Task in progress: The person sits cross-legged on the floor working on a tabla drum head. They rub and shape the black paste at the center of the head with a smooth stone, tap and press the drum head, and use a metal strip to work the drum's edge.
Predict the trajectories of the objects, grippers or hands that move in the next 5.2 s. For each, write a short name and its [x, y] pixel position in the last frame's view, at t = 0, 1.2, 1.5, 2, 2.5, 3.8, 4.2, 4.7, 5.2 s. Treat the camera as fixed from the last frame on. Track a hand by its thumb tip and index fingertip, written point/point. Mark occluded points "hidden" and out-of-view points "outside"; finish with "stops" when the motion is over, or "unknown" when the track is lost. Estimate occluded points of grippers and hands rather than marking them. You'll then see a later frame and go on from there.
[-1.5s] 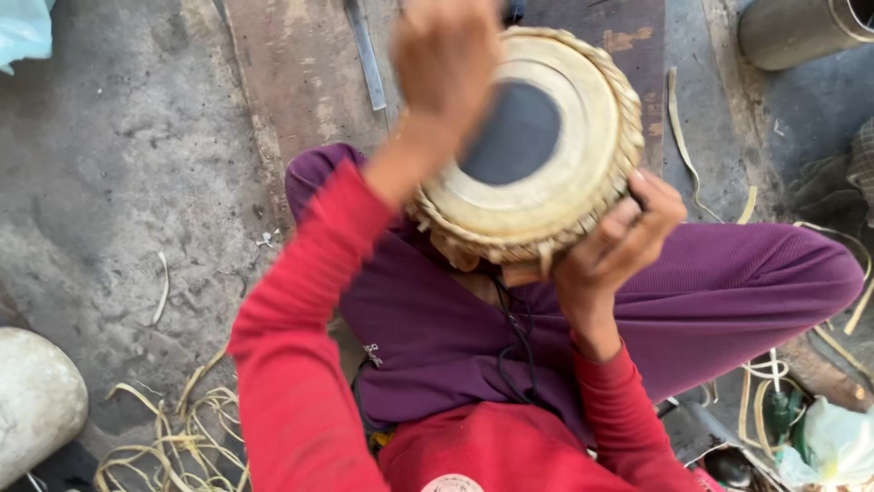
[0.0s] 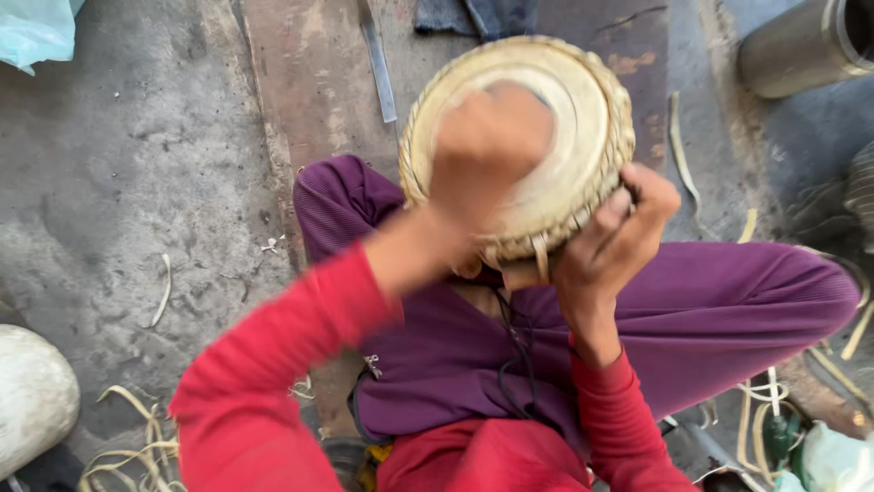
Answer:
tabla drum with black center: [519, 153] [523, 163] [523, 161] [526, 163] [509, 143] [527, 165] [521, 152] [511, 136] [509, 146]
left hand: [505, 111]/[497, 118] [516, 92]/[499, 89] [492, 83]/[473, 82] [497, 86]/[481, 86] [558, 87]/[542, 84] [555, 40]/[542, 41] [543, 130]/[531, 129] [557, 127]/[548, 128] [562, 124]/[554, 127]
right hand: [620, 195]/[628, 176] [629, 201]/[634, 179] [627, 202]/[632, 178] [631, 185]/[629, 170] [613, 165]/[637, 158] [632, 212]/[653, 198] [628, 194]/[632, 182] [615, 194]/[618, 175] [612, 187]/[613, 172]

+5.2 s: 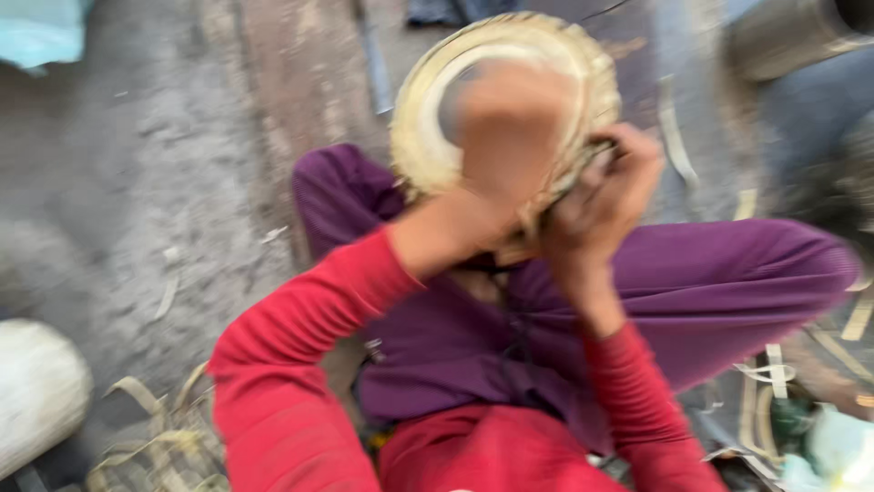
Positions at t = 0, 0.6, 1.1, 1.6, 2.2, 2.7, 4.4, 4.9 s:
tabla drum with black center: [503, 130] [517, 144] [567, 178] [569, 181] [618, 160] [627, 161] [622, 155] [633, 143]
left hand: [554, 106]/[545, 109] [608, 92]/[601, 95] [531, 167]/[514, 188] [498, 215]/[455, 164] [619, 254]/[586, 201] [649, 254]/[600, 221] [547, 191]/[559, 139] [572, 173]/[586, 122]
right hand: [605, 167]/[606, 152] [634, 178]/[647, 158] [690, 218]/[704, 204] [655, 182]/[707, 162] [692, 74]/[691, 81] unknown

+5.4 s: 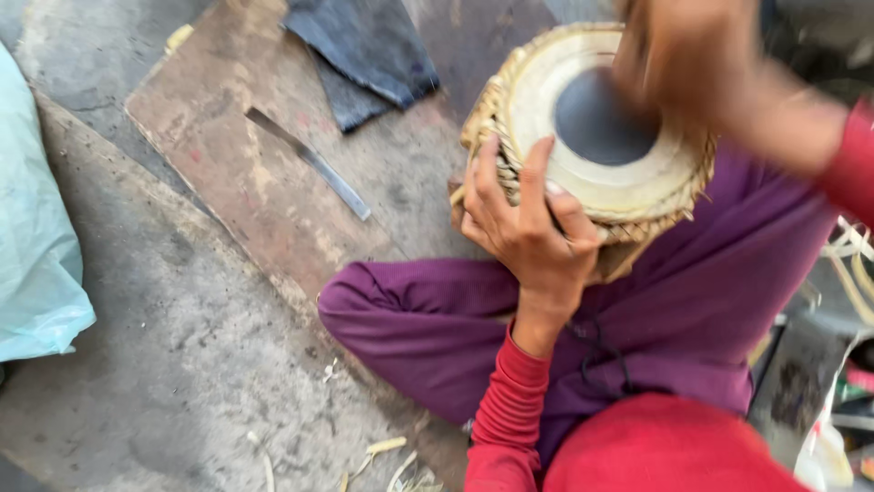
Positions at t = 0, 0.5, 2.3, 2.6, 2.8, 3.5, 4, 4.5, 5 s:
tabla drum with black center: [590, 144] [591, 141] [596, 142] [593, 125] [587, 143] [586, 181] [585, 176] [519, 195] [489, 201]
left hand: [563, 180]/[549, 130] [557, 181]/[546, 131] [523, 164]/[496, 122] [514, 161]/[487, 125] [520, 185]/[484, 149] [511, 239]/[475, 212] [526, 191]/[516, 197] [525, 116]/[531, 124] [514, 146]/[519, 157]

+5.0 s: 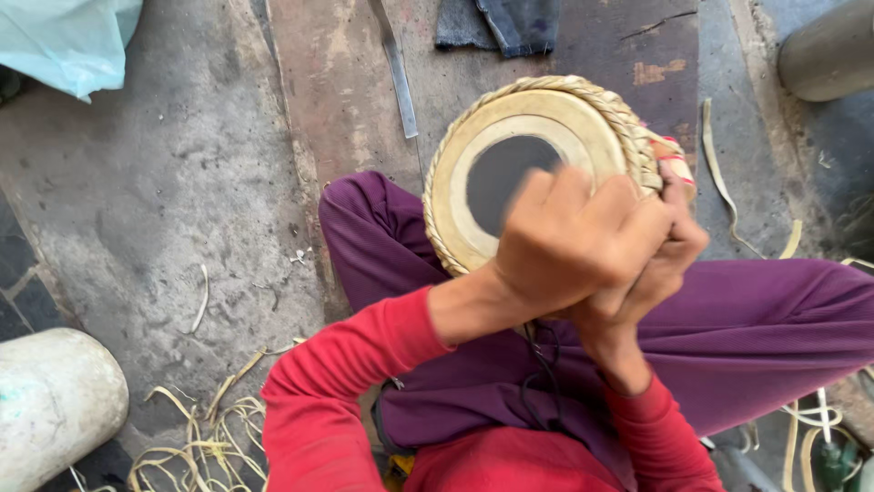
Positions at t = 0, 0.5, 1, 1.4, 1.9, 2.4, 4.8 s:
tabla drum with black center: [539, 184] [550, 203] [558, 205] [551, 194] [566, 206] [575, 218] [618, 172]
left hand: [596, 145]/[595, 157] [604, 136]/[603, 148] [568, 117]/[565, 129] [592, 182]/[589, 195] [573, 167]/[568, 181] unknown
right hand: [624, 235]/[656, 214] [649, 253]/[662, 232] [645, 246]/[659, 233] [659, 257]/[670, 240] [670, 262]/[683, 239] [672, 256]/[680, 234] [798, 155]/[772, 140]

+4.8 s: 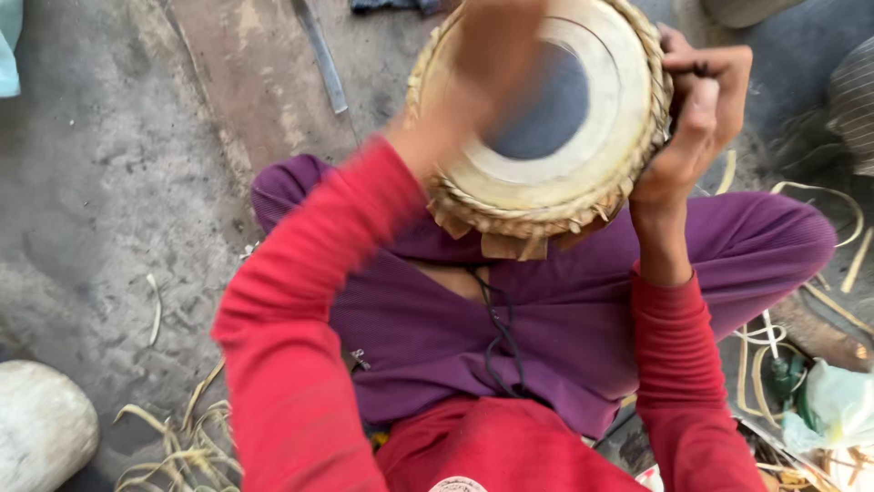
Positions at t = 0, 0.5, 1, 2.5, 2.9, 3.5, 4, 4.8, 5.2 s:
tabla drum with black center: [541, 120] [563, 117] [566, 130] [583, 134] [547, 148] outside outside outside outside
smooth black stone: hidden hidden hidden hidden [775, 108] outside outside outside outside
dark denim cloth: [396, 7] [396, 7] [396, 7] [396, 7] [396, 7] [396, 7] [396, 7] outside outside
left hand: [607, 36]/[588, 58] [659, 104]/[634, 121] unknown
right hand: [701, 79]/[680, 68] [784, 52]/[731, 44] [769, 107]/[718, 104] unknown

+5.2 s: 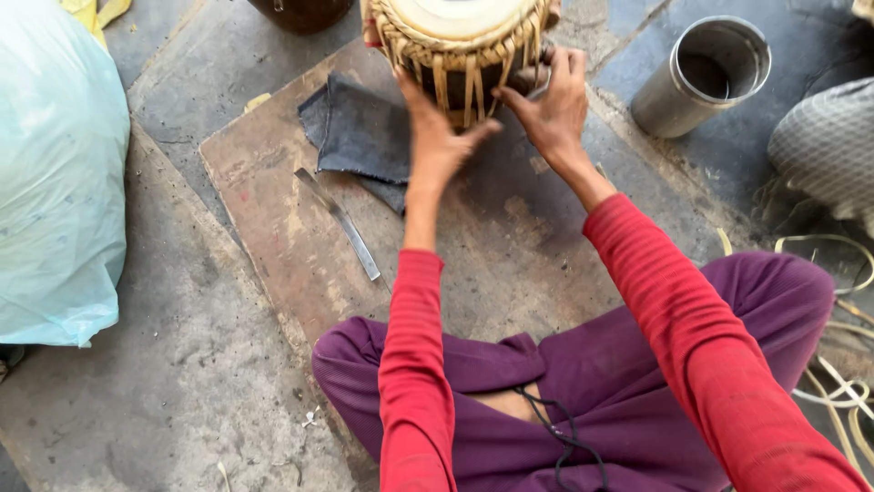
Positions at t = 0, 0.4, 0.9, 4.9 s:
tabla drum with black center: [460, 52] [459, 28] [440, 35] [418, 59]
smooth black stone: [527, 81] [604, 56] [644, 20] [633, 210]
left hand: [502, 127]/[400, 72] [476, 98]/[426, 100] [494, 86]/[452, 98] [679, 11]/outside
right hand: [496, 89]/[542, 53] outside outside [676, 140]/[657, 148]

